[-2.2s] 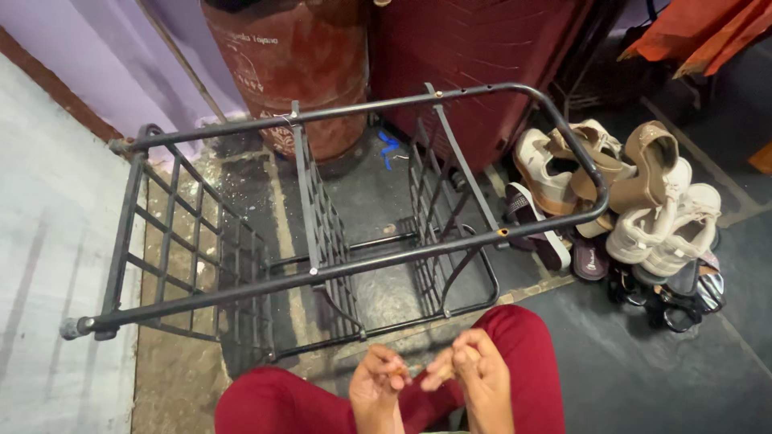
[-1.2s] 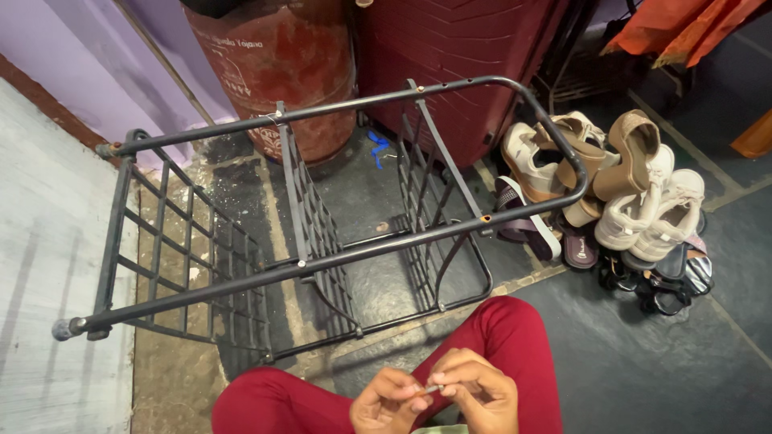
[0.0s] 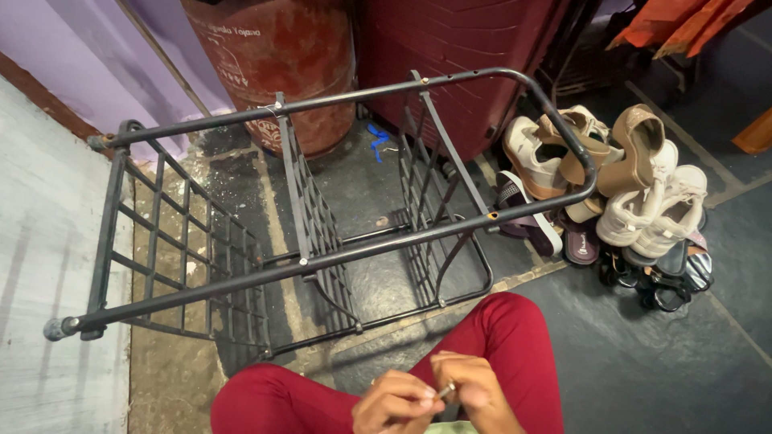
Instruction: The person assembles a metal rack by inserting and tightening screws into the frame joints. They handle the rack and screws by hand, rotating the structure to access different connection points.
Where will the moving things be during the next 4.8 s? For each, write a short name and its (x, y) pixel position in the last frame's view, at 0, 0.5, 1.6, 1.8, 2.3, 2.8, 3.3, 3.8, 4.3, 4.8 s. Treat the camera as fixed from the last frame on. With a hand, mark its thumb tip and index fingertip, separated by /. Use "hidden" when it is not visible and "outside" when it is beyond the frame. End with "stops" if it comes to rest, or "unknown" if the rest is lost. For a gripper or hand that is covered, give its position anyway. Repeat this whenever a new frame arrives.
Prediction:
short rusty screw: (445, 391) (437, 398) (446, 379) (435, 367) (432, 367) (445, 374) (449, 370) (445, 366) (465, 364) (592, 351)
left hand: (442, 400)/(422, 405) (437, 403)/(419, 402) (438, 382)/(429, 382) (428, 374)/(421, 372) (425, 372)/(417, 372) (439, 378)/(431, 378) (437, 373)/(432, 372) (437, 369)/(435, 367) (465, 370)/(460, 352) (353, 337)/(341, 323)
right hand: (478, 402)/(458, 396) (444, 396)/(454, 398) (457, 362)/(456, 398) (448, 374)/(446, 366) (445, 370)/(440, 365) (447, 357)/(455, 379) (462, 355)/(449, 377) (462, 374)/(456, 375) (479, 360)/(473, 375) (594, 337)/(599, 340)

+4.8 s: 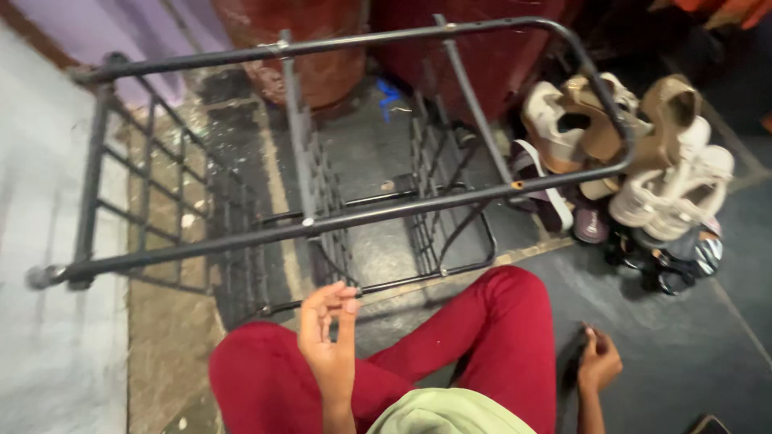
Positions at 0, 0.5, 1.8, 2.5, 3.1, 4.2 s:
short rusty screw: (587, 329) (563, 322) stops
left hand: (351, 303)/(340, 287) (307, 269)/(283, 257) (310, 250)/(311, 226) (310, 249)/(309, 224) (309, 247)/(312, 221) (322, 251)/(292, 264)
right hand: (591, 316)/(596, 319) (520, 292)/(518, 286) (336, 244)/(341, 230) (348, 253)/(339, 258) (349, 257)/(343, 241) (337, 249)/(335, 233)

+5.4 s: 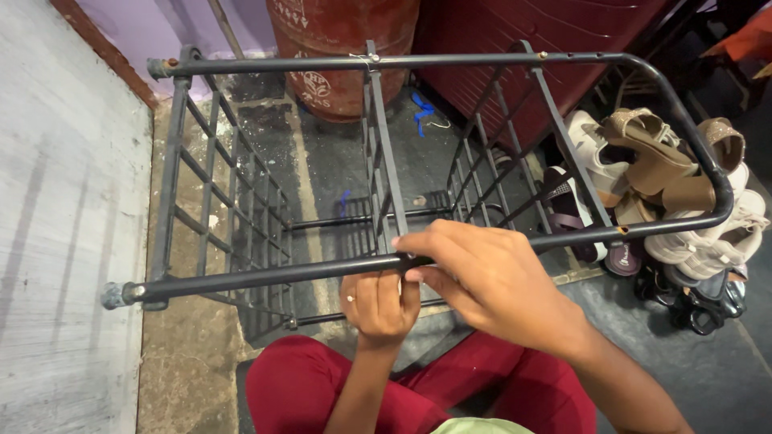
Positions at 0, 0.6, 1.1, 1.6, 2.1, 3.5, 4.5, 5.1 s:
left hand: (412, 265)/(392, 256) (408, 266)/(402, 263) (404, 265)/(394, 262) (409, 268)/(392, 271) (420, 273)/(381, 269) (407, 266)/(390, 262) (419, 266)/(380, 258) (412, 259)/(391, 260)

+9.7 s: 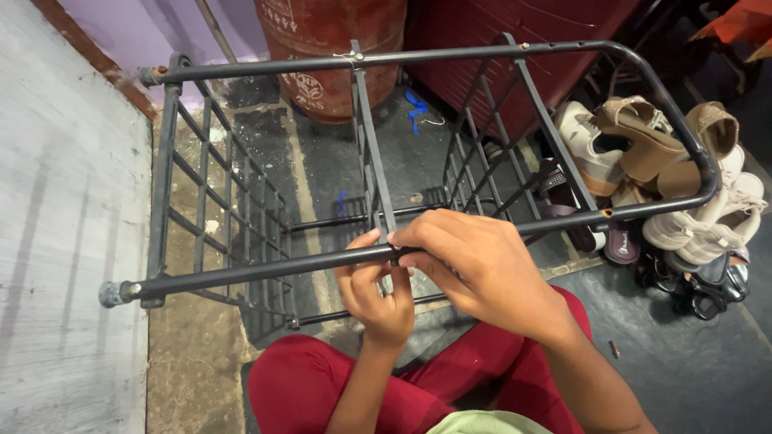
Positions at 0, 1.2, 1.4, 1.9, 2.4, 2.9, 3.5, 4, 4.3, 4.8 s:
right hand: (409, 264)/(404, 241) (399, 261)/(403, 237) (397, 256)/(404, 238) stops

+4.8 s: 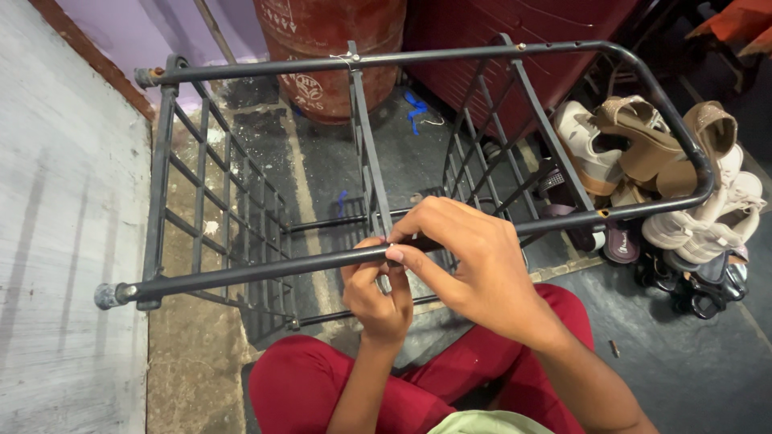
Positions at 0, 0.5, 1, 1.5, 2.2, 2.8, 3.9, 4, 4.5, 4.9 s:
long silver screw: (393, 246) (394, 246) (396, 244) (415, 249) (487, 331) (522, 341) (532, 339) (531, 334) (519, 337) (521, 336)
left hand: (398, 256)/(381, 253) (392, 258)/(380, 248) (400, 257)/(383, 253) (402, 258)/(388, 254) (463, 306)/(451, 309) (515, 339)/(498, 330) (520, 345)/(513, 336) (517, 342)/(509, 333) (514, 345)/(500, 335) (511, 348)/(499, 339)
right hand: (393, 252)/(402, 239) (395, 252)/(403, 239) (399, 250)/(405, 238) (417, 225)/(420, 219) (517, 347)/(521, 339) (540, 343)/(548, 336) (528, 337)/(535, 320) (526, 343)/(532, 322) (528, 336)/(530, 333) (521, 340)/(524, 329)

